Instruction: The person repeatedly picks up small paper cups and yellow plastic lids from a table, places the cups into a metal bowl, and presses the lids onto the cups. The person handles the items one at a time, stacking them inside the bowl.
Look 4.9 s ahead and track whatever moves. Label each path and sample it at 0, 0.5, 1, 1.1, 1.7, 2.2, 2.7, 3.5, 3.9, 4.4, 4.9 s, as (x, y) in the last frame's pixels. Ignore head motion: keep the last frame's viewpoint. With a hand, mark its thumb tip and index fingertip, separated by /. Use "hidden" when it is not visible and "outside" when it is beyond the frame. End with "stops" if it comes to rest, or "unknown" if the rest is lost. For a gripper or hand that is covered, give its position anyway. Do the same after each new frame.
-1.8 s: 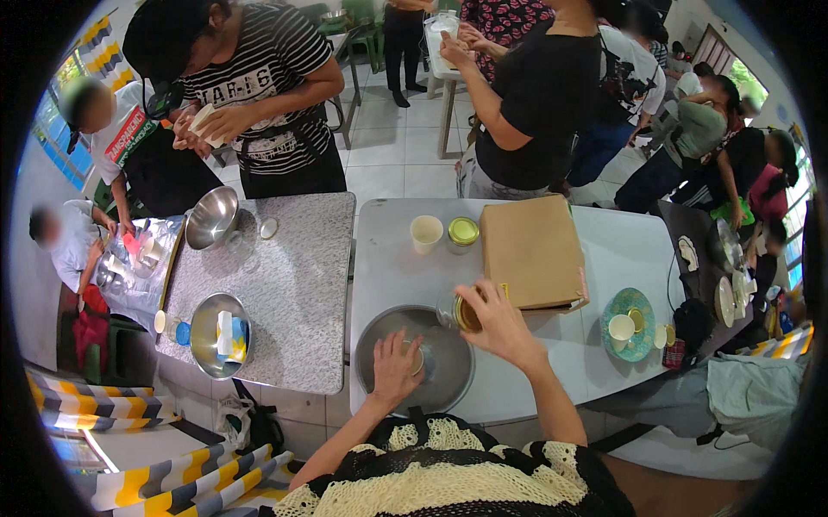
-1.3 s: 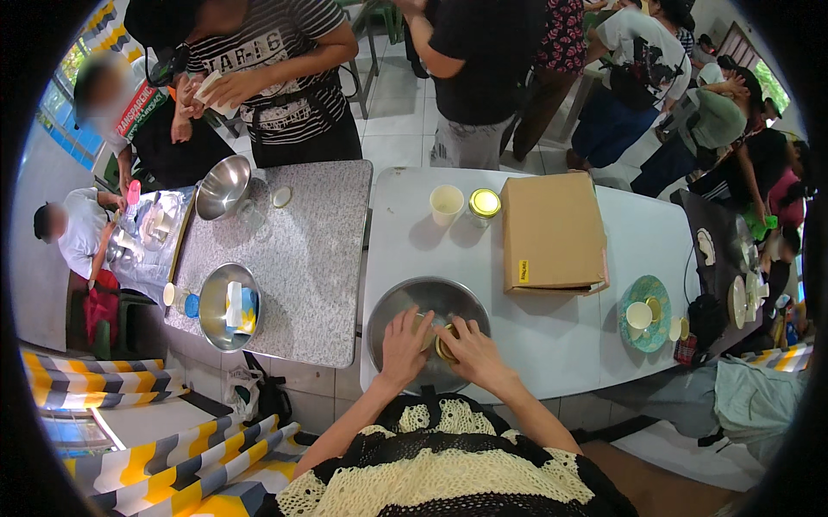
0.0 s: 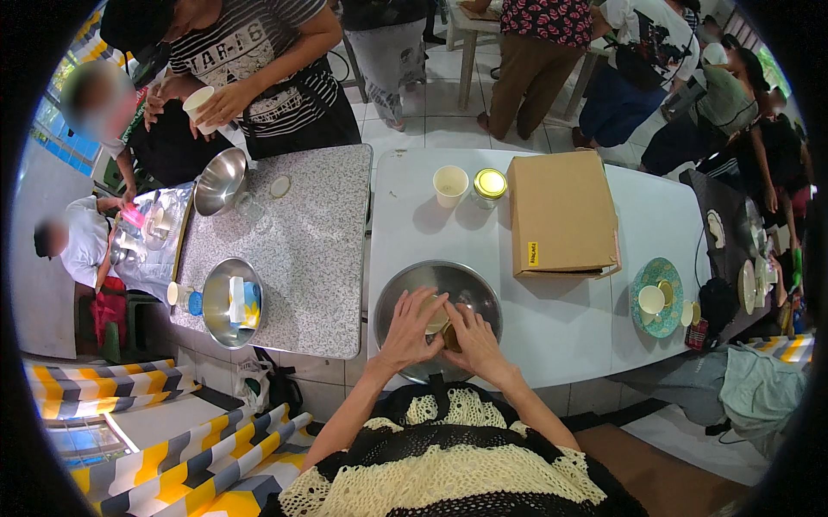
cream paper cup: (435, 319) (435, 320) (437, 333) (438, 333) (439, 340) (437, 340) (440, 340) (435, 332) (440, 326) stops
glass jar with gold lid: (452, 336) (455, 329) (456, 321) (457, 320) (451, 311) (449, 310) (448, 313) (456, 319) (456, 324) stops
left hand: (438, 336)/(446, 296) (441, 332)/(443, 297) (447, 345)/(443, 308) (447, 345)/(443, 306) (445, 356)/(444, 311) (447, 356)/(443, 311) (449, 356)/(442, 314) (443, 343)/(443, 307) stops
right hand: (445, 356)/(447, 303) (450, 343)/(453, 300) (455, 333)/(448, 299) (455, 334)/(448, 299) (453, 315)/(436, 288) (454, 328)/(438, 290) (442, 311)/(439, 292) (458, 315)/(459, 299) (456, 335)/(448, 304) stops

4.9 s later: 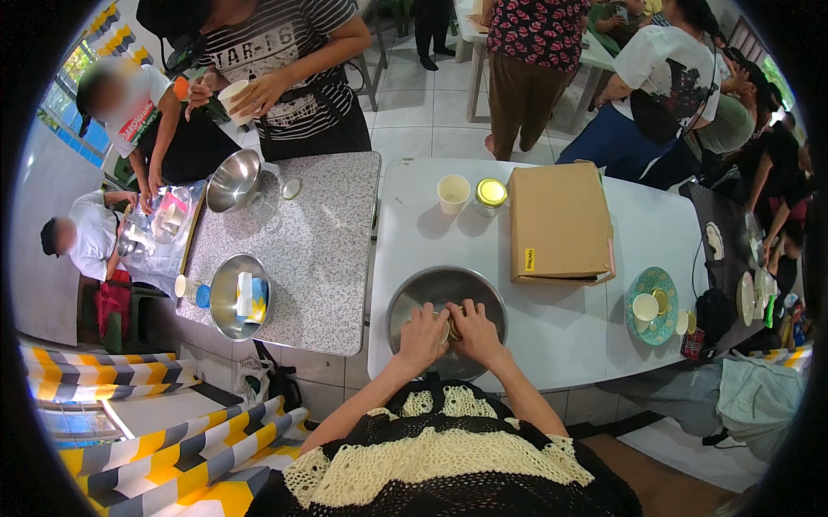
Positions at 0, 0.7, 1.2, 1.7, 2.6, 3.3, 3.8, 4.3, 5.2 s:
glass jar with gold lid: (457, 327) (453, 324) (451, 324) (454, 322) (458, 305) (454, 305) (460, 313) (474, 321) (475, 327)
left hand: (442, 343)/(446, 312) (440, 347)/(441, 303) (439, 346)/(439, 309) (440, 341)/(440, 311) (444, 326)/(448, 290) (444, 329)/(441, 296) (450, 330)/(446, 297) (460, 341)/(463, 309) (461, 341)/(468, 312)
right hand: (455, 340)/(450, 305) (449, 341)/(447, 301) (449, 340)/(444, 306) (453, 335)/(445, 304) (451, 320)/(453, 285) (452, 323)/(446, 288) (460, 323)/(453, 290) (473, 337)/(471, 300) (473, 338)/(475, 302)

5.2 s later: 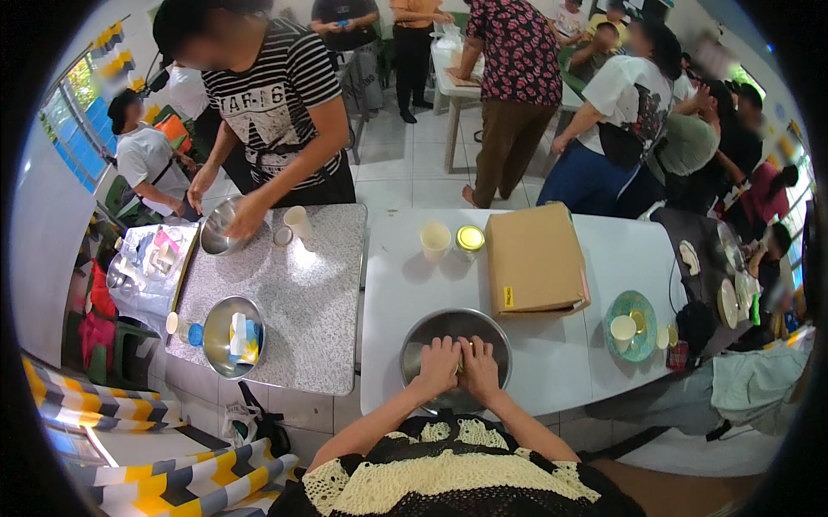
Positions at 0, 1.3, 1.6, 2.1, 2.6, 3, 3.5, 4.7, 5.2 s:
cream paper cup: hidden (427, 361) (429, 356) (441, 348) stops
glass jar with gold lid: (462, 363) (449, 351) (450, 361) (458, 374) (458, 378) (457, 374) (453, 384) (483, 351) (472, 352)
left hand: (450, 377)/(455, 350) (437, 375)/(426, 332) (436, 368)/(426, 334) (447, 363)/(444, 329) (446, 364)/(449, 335) (442, 366)/(446, 341) (447, 367)/(437, 331) stops
right hand: (461, 374)/(461, 339) (447, 363)/(447, 329) (449, 375)/(446, 341) (456, 394)/(458, 352) (454, 379)/(459, 360) (448, 372)/(447, 361) (443, 380)/(437, 371) (490, 341)/(480, 337) (480, 343)/(473, 337)

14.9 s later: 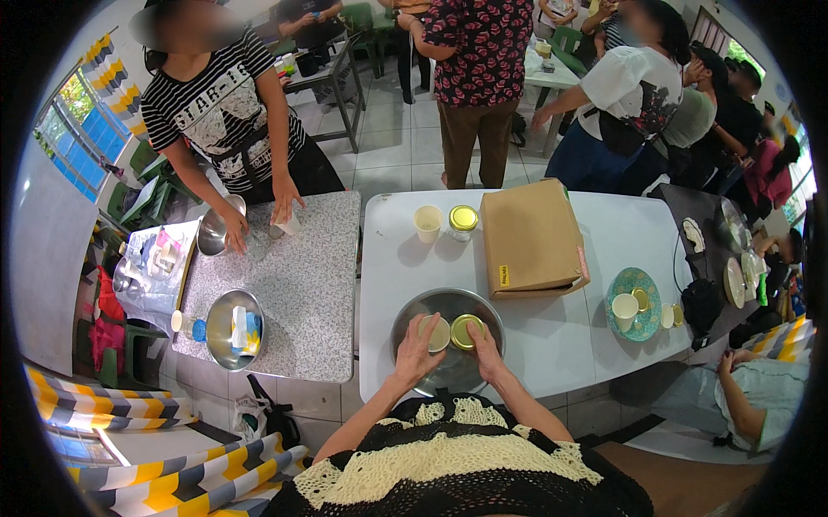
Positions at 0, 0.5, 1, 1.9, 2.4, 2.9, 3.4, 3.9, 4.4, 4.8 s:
cream paper cup: (436, 333) (436, 334) (436, 335) (441, 342) (440, 347) stops
glass jar with gold lid: (467, 332) (467, 333) (467, 333) (483, 323) (471, 328) stops
left hand: (442, 353)/(438, 314) (442, 353)/(438, 314) (442, 352)/(438, 314) (445, 359)/(446, 323) (450, 361)/(444, 330) (450, 362)/(444, 326) (449, 357)/(447, 319) (451, 361)/(456, 325) stops
right hand: (472, 324)/(466, 322) (472, 324)/(466, 322) (471, 324)/(466, 322) (487, 314)/(480, 310) (476, 321)/(470, 319) (472, 325)/(465, 323) (470, 320)/(463, 318) stops

